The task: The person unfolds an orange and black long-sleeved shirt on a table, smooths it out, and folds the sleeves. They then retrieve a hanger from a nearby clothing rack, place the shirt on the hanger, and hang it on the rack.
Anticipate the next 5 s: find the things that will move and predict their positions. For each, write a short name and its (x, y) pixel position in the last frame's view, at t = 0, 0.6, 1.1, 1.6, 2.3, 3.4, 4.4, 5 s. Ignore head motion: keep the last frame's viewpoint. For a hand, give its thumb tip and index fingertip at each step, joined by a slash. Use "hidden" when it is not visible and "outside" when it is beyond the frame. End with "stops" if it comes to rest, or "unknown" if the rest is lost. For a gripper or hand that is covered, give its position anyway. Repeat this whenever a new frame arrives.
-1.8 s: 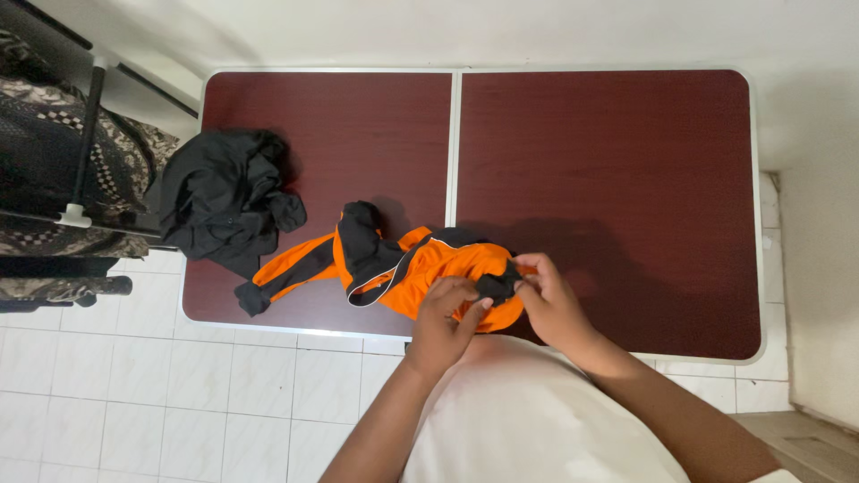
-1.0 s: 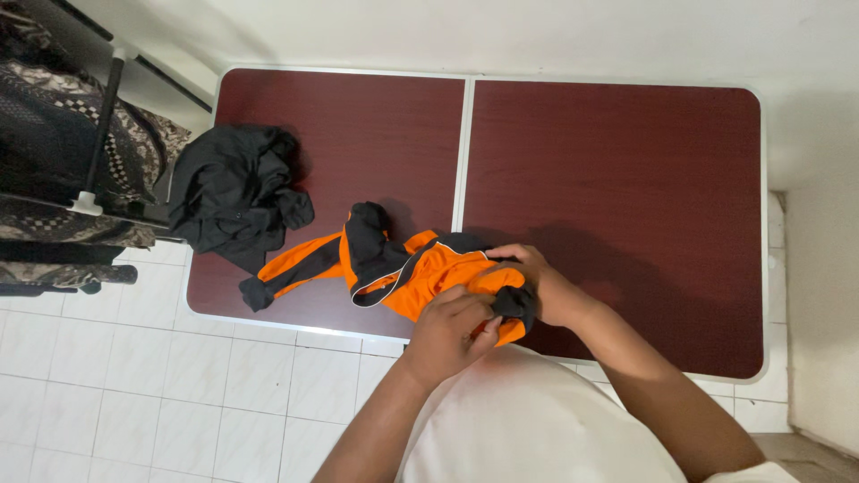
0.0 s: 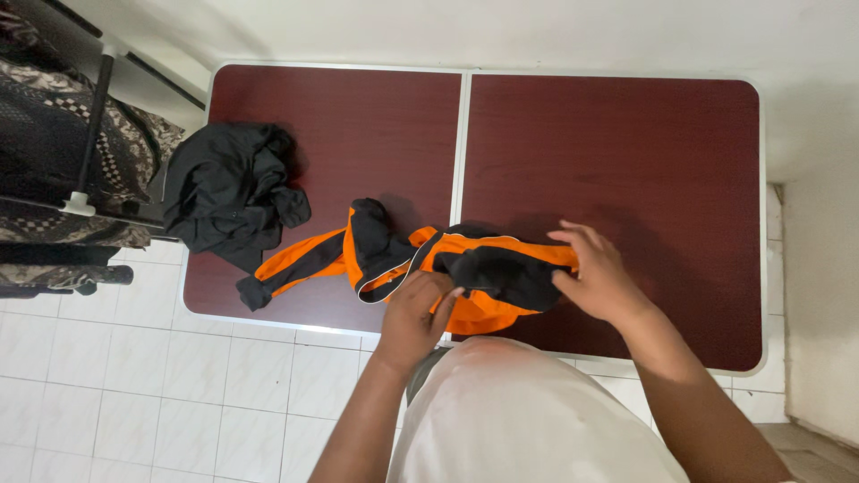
orange and black long-sleeved shirt: (436, 259) (432, 271) (446, 269) (450, 275) (448, 283) (413, 297) (413, 362) (438, 446)
left hand: (460, 293)/(451, 292) (487, 327)/(510, 313) (459, 288)/(456, 268) (434, 280)/(415, 251) (431, 301)/(433, 287) (441, 399)/(448, 378) (401, 457)/(402, 446) outside
right hand: (554, 275)/(553, 233) (521, 320)/(512, 294) (560, 265)/(564, 261) (560, 268)/(568, 241) (516, 310)/(523, 296) (451, 391)/(436, 362) outside outside

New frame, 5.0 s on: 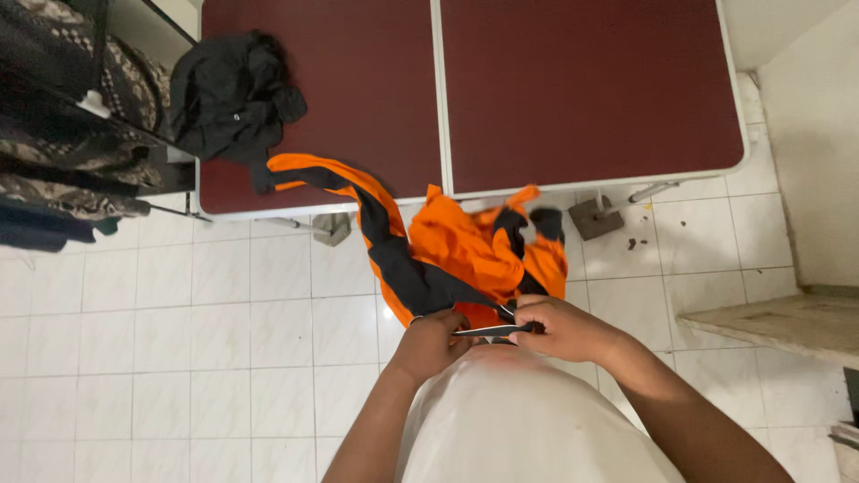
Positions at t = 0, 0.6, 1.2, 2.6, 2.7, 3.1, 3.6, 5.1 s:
orange and black long-sleeved shirt: (450, 255) (493, 321) (518, 343) (571, 325) (568, 325) (559, 334) (556, 354) (577, 344)
left hand: (474, 340)/(462, 329) (524, 361)/(520, 355) (541, 412)/(525, 400) (606, 390)/(599, 355) (602, 384)/(597, 351) (572, 366)/(580, 351) (548, 366)/(555, 357) (528, 360)/(508, 344)
right hand: (512, 341)/(533, 338) (564, 400)/(571, 395) (620, 381)/(640, 389) (599, 391)/(578, 376) (593, 398)/(579, 379) (589, 390)/(582, 357) (579, 371)/(587, 346) (627, 322)/(650, 320)

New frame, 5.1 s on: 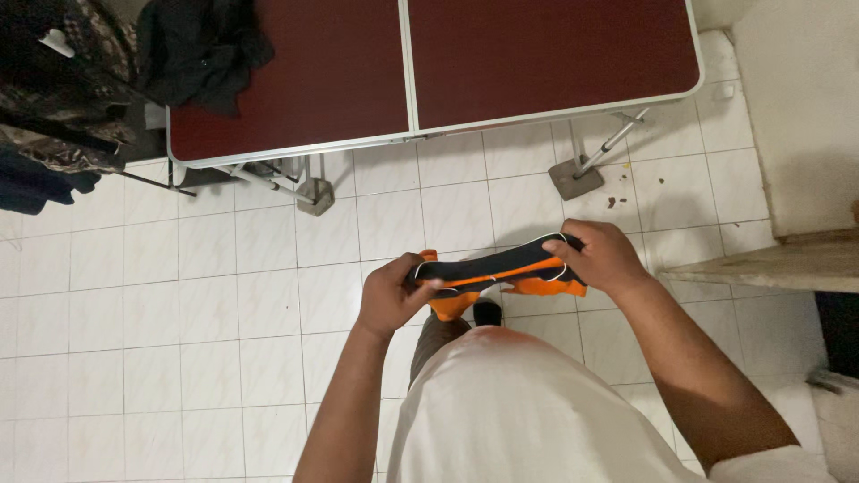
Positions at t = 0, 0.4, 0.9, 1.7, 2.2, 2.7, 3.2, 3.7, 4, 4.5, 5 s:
orange and black long-sleeved shirt: (494, 270) (483, 270) (470, 256) (484, 255) (483, 264) (488, 261) (479, 248) (493, 259) (487, 253) (483, 245) (469, 236)
left hand: (441, 282)/(426, 271) (423, 292)/(407, 270) (364, 268)/(365, 247) (392, 298)/(388, 275) (351, 277)/(356, 263) (348, 270)/(353, 258) (352, 263)/(345, 256) (349, 287)/(352, 281) (341, 282)/(347, 276) (312, 271)/(320, 261) (309, 256)/(314, 243)
right hand: (544, 248)/(570, 248) (555, 284)/(554, 248) (558, 270)/(563, 259) (603, 230)/(602, 213) (601, 246)/(589, 233) (606, 248)/(598, 233) (616, 254)/(610, 244) (633, 236)/(630, 218) (634, 233)/(629, 220) (638, 235)/(629, 222) (655, 208)/(659, 195)

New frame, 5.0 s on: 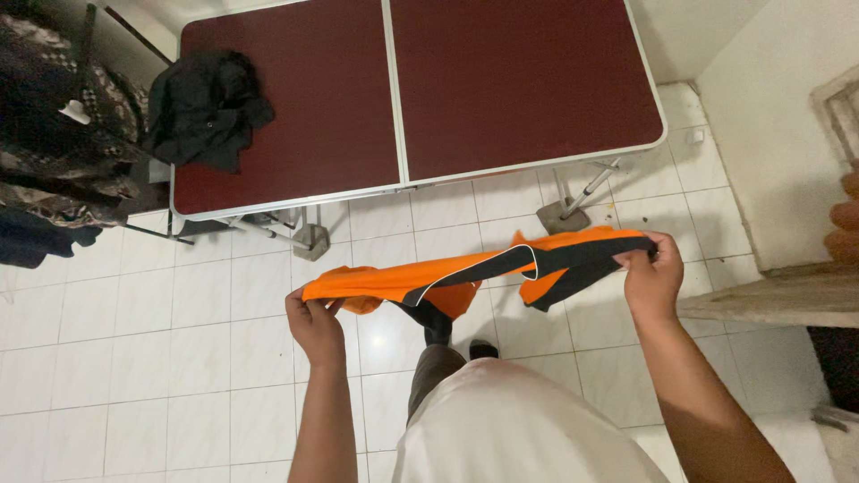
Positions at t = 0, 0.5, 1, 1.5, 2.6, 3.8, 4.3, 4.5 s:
orange and black long-sleeved shirt: (463, 275) (463, 227) (439, 167) (417, 124) (432, 116) (431, 103) stops
left hand: (311, 299)/(315, 286) (278, 230)/(283, 230) (241, 154)/(245, 152) (216, 61)/(222, 62) outside (342, 61)/(334, 31) (367, 165)/(361, 140) (363, 167)/(351, 141)
right hand: (636, 246)/(639, 234) (628, 171)/(628, 157) (597, 93)/(593, 74) (564, 11)/outside outside (444, 71)/(453, 52) (435, 156)/(439, 126) (441, 151)/(450, 124)

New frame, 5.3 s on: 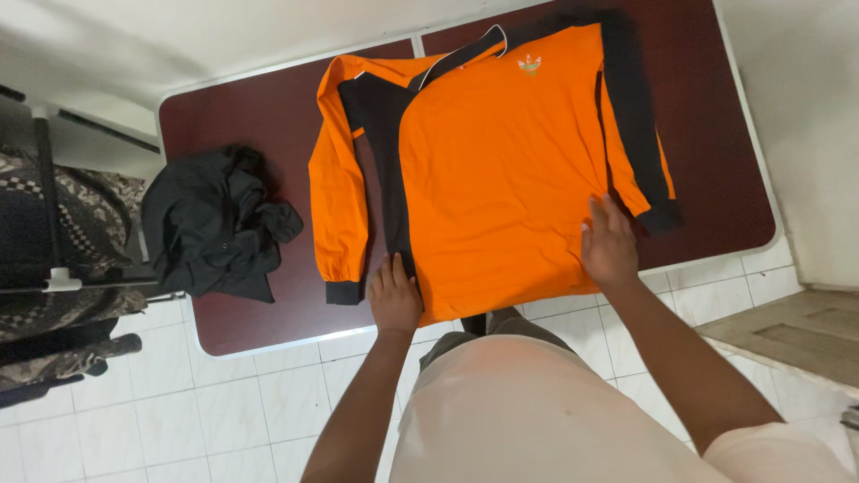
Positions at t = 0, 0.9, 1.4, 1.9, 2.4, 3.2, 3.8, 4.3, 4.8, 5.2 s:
left hand: (413, 278)/(393, 255) (395, 305)/(391, 306) (406, 304)/(409, 304) (402, 308)/(416, 302) (396, 313)/(408, 304) (411, 317)/(400, 308) (456, 267)/(428, 234) (455, 248)/(427, 217) (456, 199)/(433, 166) (431, 194)/(398, 168)
right hand: (583, 227)/(598, 201) (631, 260)/(640, 269) (613, 268)/(611, 273) (619, 272)/(621, 273) (633, 273)/(635, 270) (625, 265)/(641, 249) (559, 243)/(587, 209) (549, 228)/(573, 195) (527, 183)/(545, 141) (569, 141)/(596, 111)

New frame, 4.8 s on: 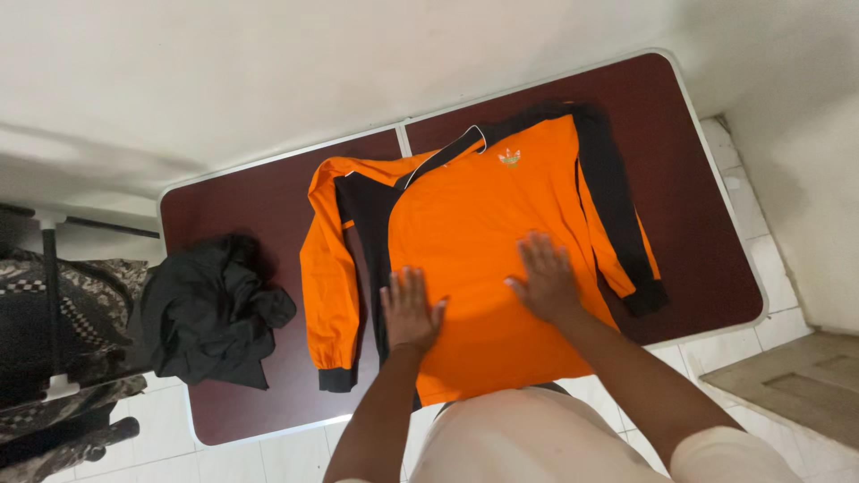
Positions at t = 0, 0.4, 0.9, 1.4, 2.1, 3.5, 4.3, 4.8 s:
left hand: (442, 300)/(417, 269) (417, 294)/(384, 271) (413, 293)/(382, 270) (402, 273)/(379, 254) (383, 311)/(381, 317) (374, 227)/(368, 223) (368, 193)/(358, 200) (368, 187)/(353, 192)
right hand: (509, 283)/(522, 243) (545, 243)/(567, 213) (563, 232)/(583, 212) (593, 211)/(595, 189) (590, 255)/(589, 258) (569, 180)/(583, 184) (561, 137)/(578, 141) (563, 129)/(585, 125)

